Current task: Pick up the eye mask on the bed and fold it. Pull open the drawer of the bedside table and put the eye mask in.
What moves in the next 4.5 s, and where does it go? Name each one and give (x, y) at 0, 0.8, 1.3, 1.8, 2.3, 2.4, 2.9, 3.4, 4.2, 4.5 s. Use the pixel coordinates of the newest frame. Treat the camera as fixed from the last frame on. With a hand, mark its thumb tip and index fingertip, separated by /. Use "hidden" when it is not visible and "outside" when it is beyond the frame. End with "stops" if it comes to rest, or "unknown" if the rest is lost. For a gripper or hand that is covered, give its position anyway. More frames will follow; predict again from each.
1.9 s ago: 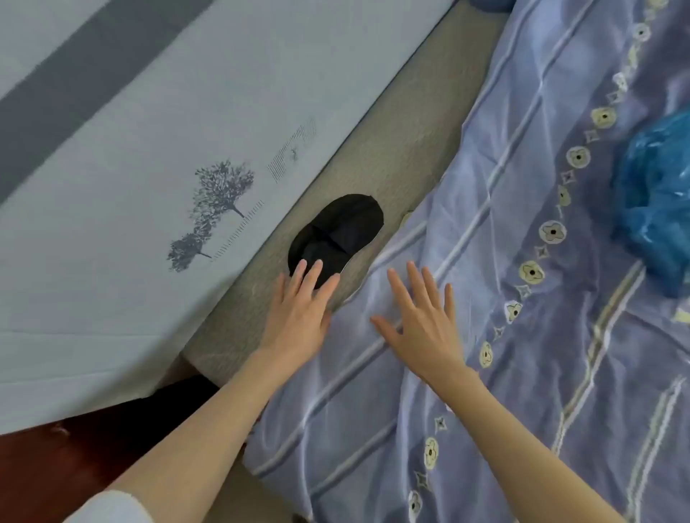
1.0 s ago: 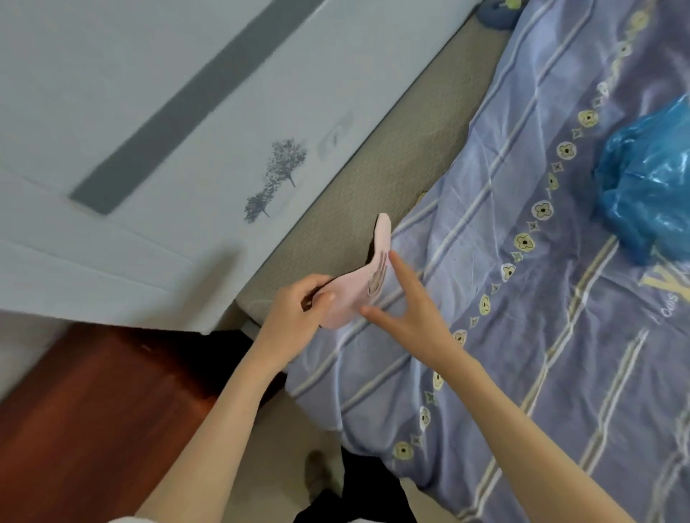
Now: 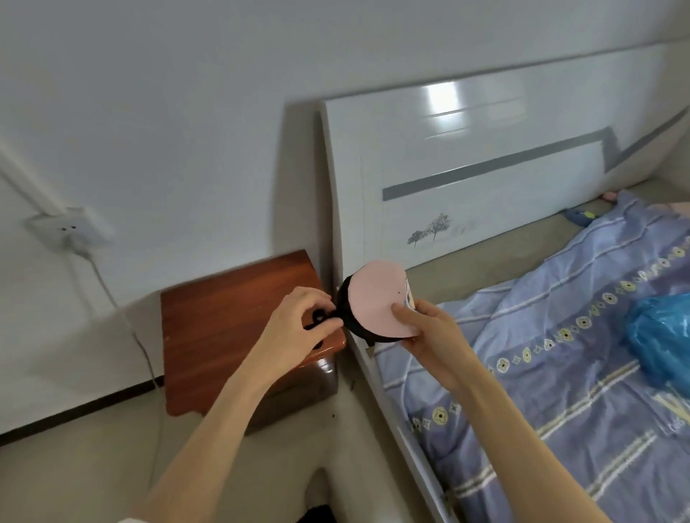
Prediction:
pink eye mask with black backing: (376, 301) (320, 344) (260, 417) (257, 424) (284, 430) (277, 429) (303, 408) (306, 382) (308, 384) (314, 392)
wooden bedside table drawer: (282, 382) (282, 382) (282, 382) (282, 382) (282, 382) (282, 382) (282, 382) (265, 386) (268, 387) (275, 388)
left hand: (343, 320)/(341, 307) (259, 375)/(255, 334) (239, 390)/(246, 387) (219, 370)/(242, 376) (254, 404)/(270, 405) (253, 408)/(263, 412) (214, 430)/(218, 422) (207, 433)/(192, 402) (206, 431)/(191, 401) (212, 443)/(195, 421)
right hand: (391, 309)/(388, 307) (339, 355)/(331, 347) (272, 399)/(260, 405) (280, 399)/(270, 392) (298, 397)/(286, 397) (288, 407)/(288, 410) (320, 398)/(320, 406) (318, 375)/(316, 380) (319, 376)/(321, 377) (325, 385)/(326, 386)

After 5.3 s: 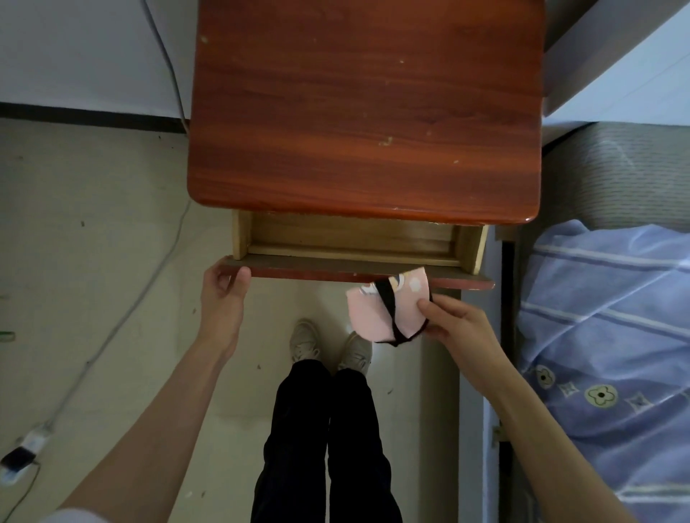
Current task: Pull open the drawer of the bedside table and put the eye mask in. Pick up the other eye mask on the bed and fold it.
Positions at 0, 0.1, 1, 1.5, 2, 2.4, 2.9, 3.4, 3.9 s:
pink eye mask with black backing: (389, 308) (366, 281) (295, 228) stops
left hand: (249, 271)/(238, 259) (248, 271)/(236, 259) (244, 268)/(231, 256) (361, 353)/(361, 258) unknown
right hand: (419, 305)/(407, 301) (396, 280)/(386, 279) (315, 244)/(314, 246) (470, 397)/(505, 312) unknown

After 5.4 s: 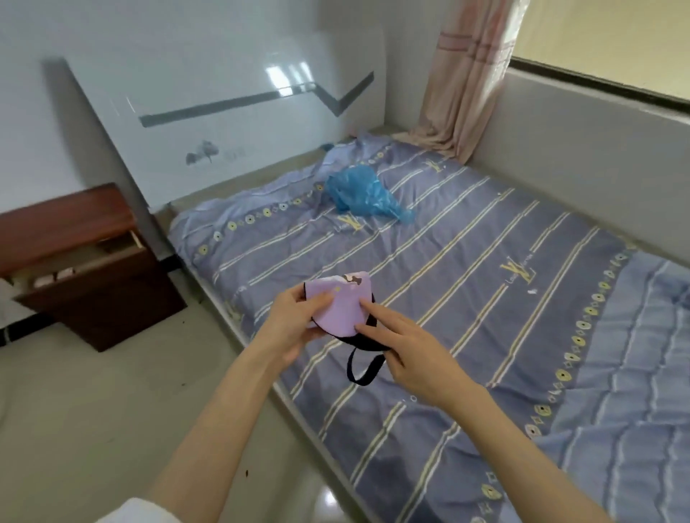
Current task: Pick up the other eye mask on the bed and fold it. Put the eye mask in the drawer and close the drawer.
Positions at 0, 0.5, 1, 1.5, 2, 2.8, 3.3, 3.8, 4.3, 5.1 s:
purple eye mask: (341, 306) (289, 310) (253, 311) (251, 287) (280, 287) (253, 352) (103, 305) (21, 253) (64, 220) (106, 250)
left hand: (333, 295)/(341, 287) (277, 289)/(278, 270) (215, 290)/(228, 272) (245, 326)/(226, 312) (182, 307)/(191, 276) (239, 321)/(237, 315) (81, 275)/(88, 260) (8, 233)/(9, 232) (42, 215)/(46, 221) (73, 277)/(74, 277)
right hand: (389, 344)/(354, 322) (297, 300)/(299, 301) (254, 300)/(258, 301) (263, 276)/(258, 283) (291, 277)/(292, 284) (249, 334)/(258, 340) (93, 288)/(108, 291) (24, 237)/(26, 240) (76, 216)/(77, 221) (116, 250)/(112, 245)

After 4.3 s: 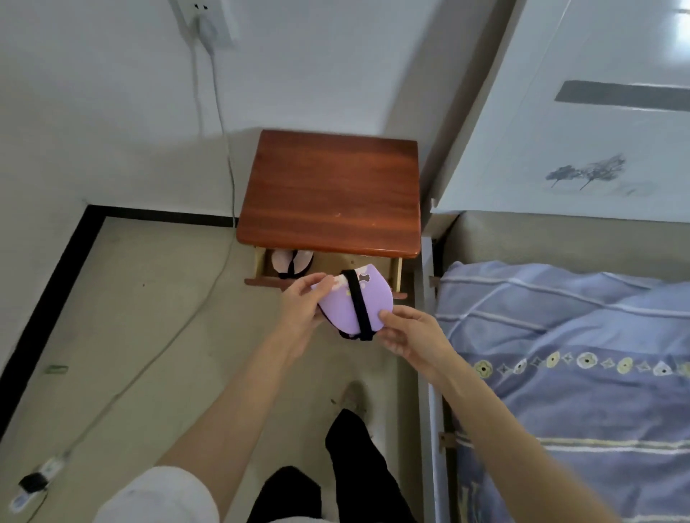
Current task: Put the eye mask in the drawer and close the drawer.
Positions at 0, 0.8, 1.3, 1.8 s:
purple eye mask: (357, 301) (359, 264) stops
left hand: (333, 279)/(332, 278) (310, 289)/(310, 284) (286, 294)/(282, 283) (276, 266)/(273, 268)
right hand: (378, 313)/(373, 313) (369, 271)/(370, 264) (375, 292)/(371, 296) (408, 264)/(380, 275)

